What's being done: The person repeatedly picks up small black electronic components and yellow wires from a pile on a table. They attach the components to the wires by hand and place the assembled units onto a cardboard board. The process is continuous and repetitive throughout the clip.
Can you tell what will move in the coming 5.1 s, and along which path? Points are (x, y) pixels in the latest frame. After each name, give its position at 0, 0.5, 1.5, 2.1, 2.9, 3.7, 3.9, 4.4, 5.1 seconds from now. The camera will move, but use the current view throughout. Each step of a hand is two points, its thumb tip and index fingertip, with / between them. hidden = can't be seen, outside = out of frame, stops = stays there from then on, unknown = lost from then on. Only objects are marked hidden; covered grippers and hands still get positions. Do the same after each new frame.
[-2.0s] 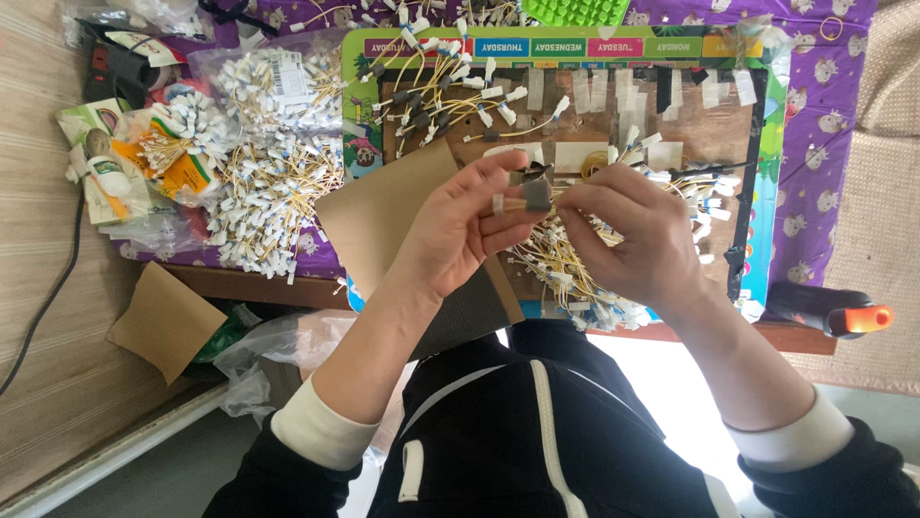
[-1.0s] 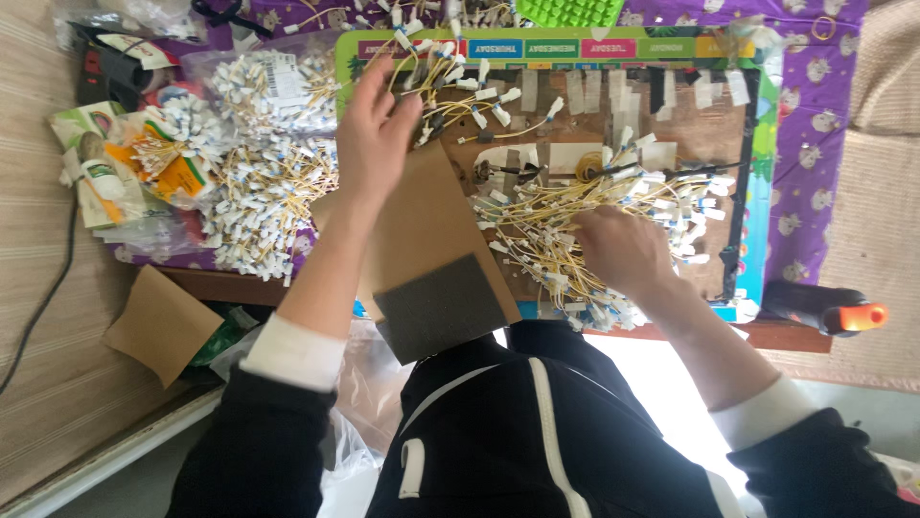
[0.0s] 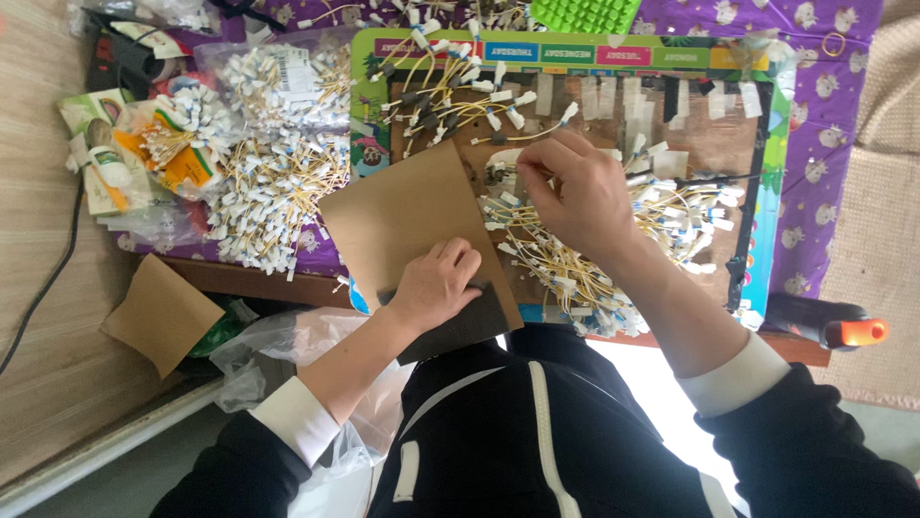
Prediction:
yellow wire with white connectors: (546, 170) (534, 175) (546, 172) (550, 197) (552, 211) hidden hidden hidden hidden
yellow wire with white connectors: hidden hidden hidden hidden hidden hidden (563, 199) (527, 172) (537, 174)
dark gray foam pad: hidden (511, 204) (529, 180) (540, 199) hidden hidden hidden hidden hidden
dark gray foam pad: hidden hidden hidden hidden hidden hidden hidden (500, 231) (516, 193)
left hand: (477, 291)/(469, 271) (498, 219)/(496, 197) (501, 188)/(524, 207) (539, 207)/(542, 171) (543, 209)/(541, 178) (459, 299)/(464, 266) (458, 299)/(457, 278) (495, 250)/(484, 235) (507, 211)/(510, 199)
right hand: (524, 169)/(526, 162) (535, 173)/(532, 168) (554, 172)/(554, 165) (566, 204)/(569, 199) (567, 217)/(562, 217) (576, 242)/(574, 237) (561, 208)/(560, 202) (516, 172)/(515, 168) (541, 181)/(541, 169)

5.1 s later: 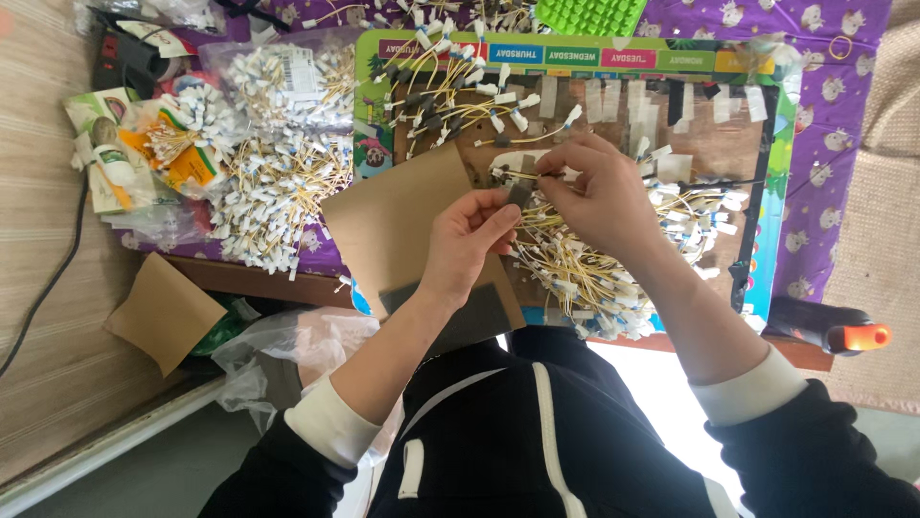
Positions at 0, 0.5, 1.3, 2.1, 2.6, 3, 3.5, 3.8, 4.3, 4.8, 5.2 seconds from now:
yellow wire with white connectors: (540, 177) (541, 178) (539, 181) (549, 212) (551, 205) (550, 221) (551, 230) (411, 123) hidden hidden hidden
yellow wire with white connectors: hidden hidden hidden hidden hidden hidden hidden hidden hidden (521, 176) (538, 172)
dark gray foam pad: (519, 196) (526, 188) (526, 192) (539, 195) (542, 215) (540, 211) (543, 230) hidden hidden hidden hidden
left hand: (510, 214)/(512, 202) (520, 199)/(519, 195) (523, 185)/(521, 200) (512, 171)/(533, 191) (539, 229)/(531, 196) (503, 177)/(533, 166) (545, 243)/(560, 190) (425, 111)/(420, 100) (441, 301)/(452, 272) (444, 302)/(439, 279) (504, 251)/(490, 247)
right hand: (544, 184)/(544, 172) (545, 189)/(547, 175) (547, 189)/(550, 182) (558, 214)/(562, 207) (565, 209)/(573, 207) (561, 227)/(566, 214) (569, 225)/(560, 233) (591, 207)/(586, 202) (590, 254)/(583, 245) (511, 172)/(514, 170) (543, 177)/(546, 167)

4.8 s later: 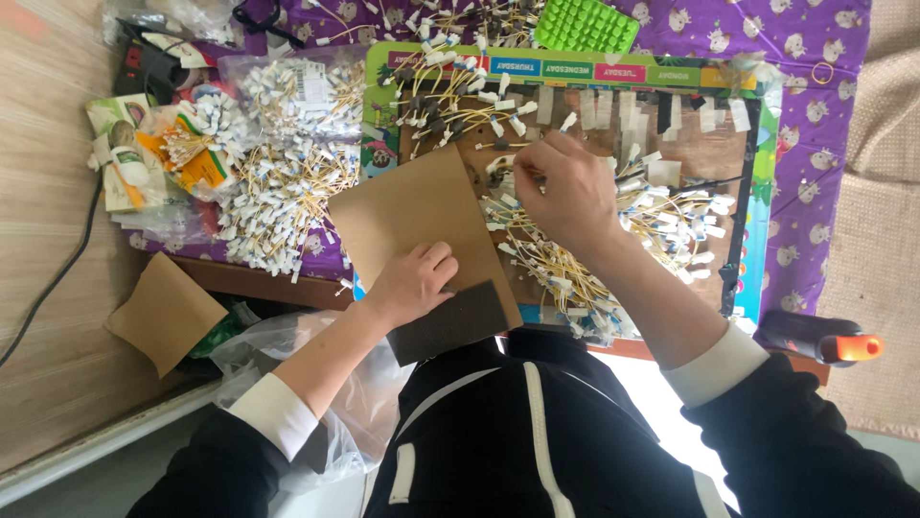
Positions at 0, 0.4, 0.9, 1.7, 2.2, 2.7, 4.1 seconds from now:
yellow wire with white connectors: (529, 171) (546, 169) (549, 171) (561, 199) (559, 201) (565, 215) hidden
dark gray foam pad: hidden (510, 231) (533, 179) (551, 193) (550, 188) (558, 215) hidden
left hand: (450, 297)/(446, 273) (511, 244)/(498, 240) (525, 188)/(520, 194) (517, 161)/(559, 181) (511, 163)/(539, 151) (560, 222)/(567, 151) (442, 293)/(450, 269)
right hand: (520, 167)/(523, 165) (551, 173)/(553, 163) (554, 181)/(557, 163) (578, 193)/(572, 183) (575, 198)/(576, 192) (580, 223)/(571, 224) (580, 201)/(582, 201)

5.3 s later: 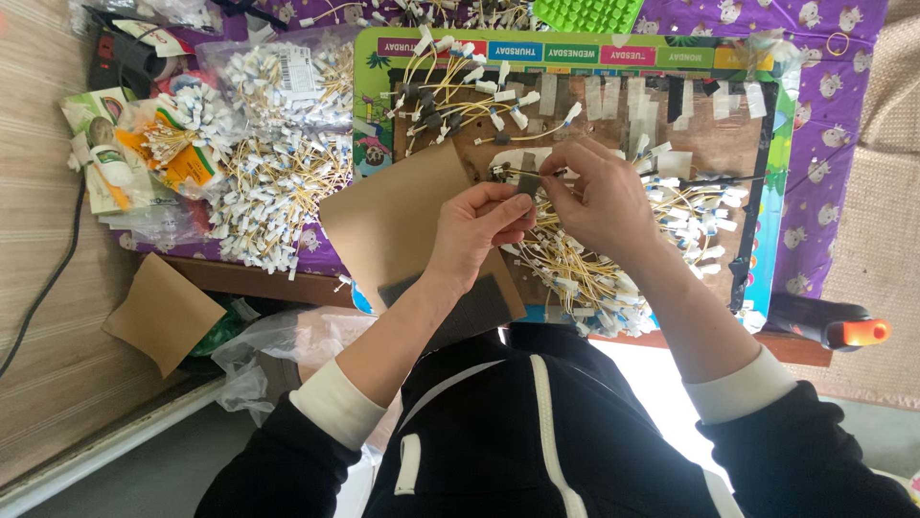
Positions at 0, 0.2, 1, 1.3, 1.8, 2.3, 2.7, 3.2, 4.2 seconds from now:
yellow wire with white connectors: (540, 174) (541, 176) (541, 204) (545, 203) (543, 212) (551, 218) (427, 100) hidden hidden
dark gray foam pad: hidden hidden hidden hidden hidden hidden (408, 296) (442, 265) (527, 186)
left hand: (521, 199)/(523, 196) (520, 194)/(521, 194) (501, 175)/(536, 188) (535, 212)/(538, 175) (510, 195)/(525, 163) (547, 233)/(552, 202) (432, 103)/(428, 71) (422, 300)/(427, 273) (522, 201)/(515, 202)
right hand: (546, 181)/(550, 171) (548, 183)/(550, 172) (557, 208)/(557, 196) (558, 208)/(560, 201) (557, 212)/(560, 209) (554, 221)/(547, 229) (561, 215)/(557, 213) (572, 211)/(575, 217) (547, 180)/(546, 154)

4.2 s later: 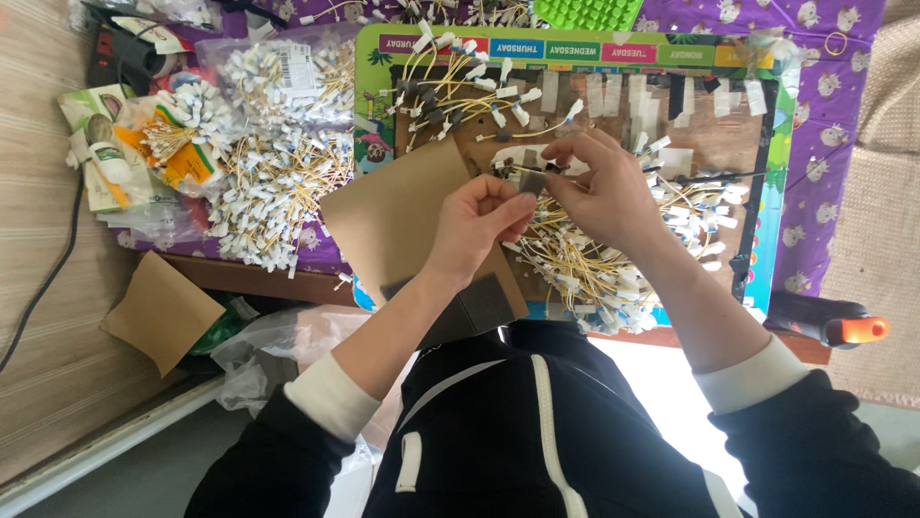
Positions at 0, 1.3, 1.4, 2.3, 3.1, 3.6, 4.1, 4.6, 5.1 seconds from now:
yellow wire with white connectors: (545, 171) (547, 194) (549, 189) (554, 202) hidden hidden hidden hidden hidden
yellow wire with white connectors: hidden hidden hidden hidden hidden (551, 193) (523, 169) (541, 171) (543, 174)
dark gray foam pad: (530, 184) (538, 194) (540, 189) (548, 199) hidden hidden hidden hidden hidden
dark gray foam pad: hidden hidden hidden hidden hidden hidden (490, 219) (526, 183) (528, 184)
left hand: (525, 200)/(518, 200) (536, 206)/(543, 175) (536, 204)/(537, 167) (544, 212)/(549, 183) (410, 304)/(416, 270) (423, 302)/(411, 278) (481, 237)/(470, 230) (518, 197)/(515, 200) (516, 182)/(520, 208)
right hand: (550, 178)/(550, 152) (562, 193)/(564, 186) (562, 193)/(563, 188) (559, 205)/(557, 215) (520, 212)/(522, 206) (542, 198)/(539, 191) (525, 170)/(523, 162) (547, 178)/(546, 163) (549, 173)/(555, 168)

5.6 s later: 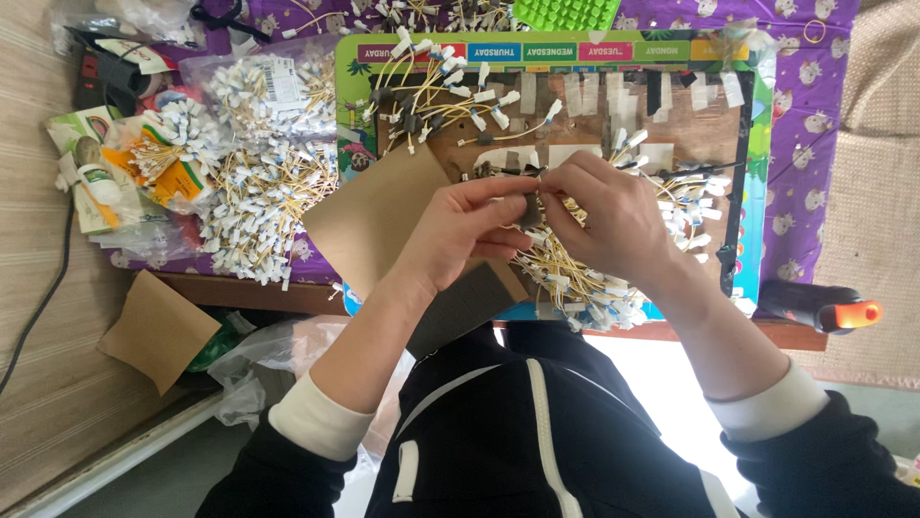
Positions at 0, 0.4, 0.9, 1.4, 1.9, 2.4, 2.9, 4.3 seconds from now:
yellow wire with white connectors: hidden hidden hidden hidden (526, 219) (526, 170) (536, 174) (545, 196)
dark gray foam pad: hidden hidden hidden (400, 301) (411, 291) (423, 280) (520, 186) (533, 201)
left hand: (516, 199)/(532, 180) (470, 160)/(507, 149) (529, 201)/(528, 175) (410, 217)/(413, 186) (401, 306)/(397, 291) (425, 294)/(407, 271) (514, 199)/(511, 202) (532, 219)/(530, 174)
right hand: (545, 194)/(542, 188) (551, 204)/(551, 198) (544, 191)/(538, 200) (493, 217)/(498, 212) (518, 217)/(514, 213) (534, 169)/(534, 163) (544, 184)/(544, 163) (557, 205)/(560, 195)

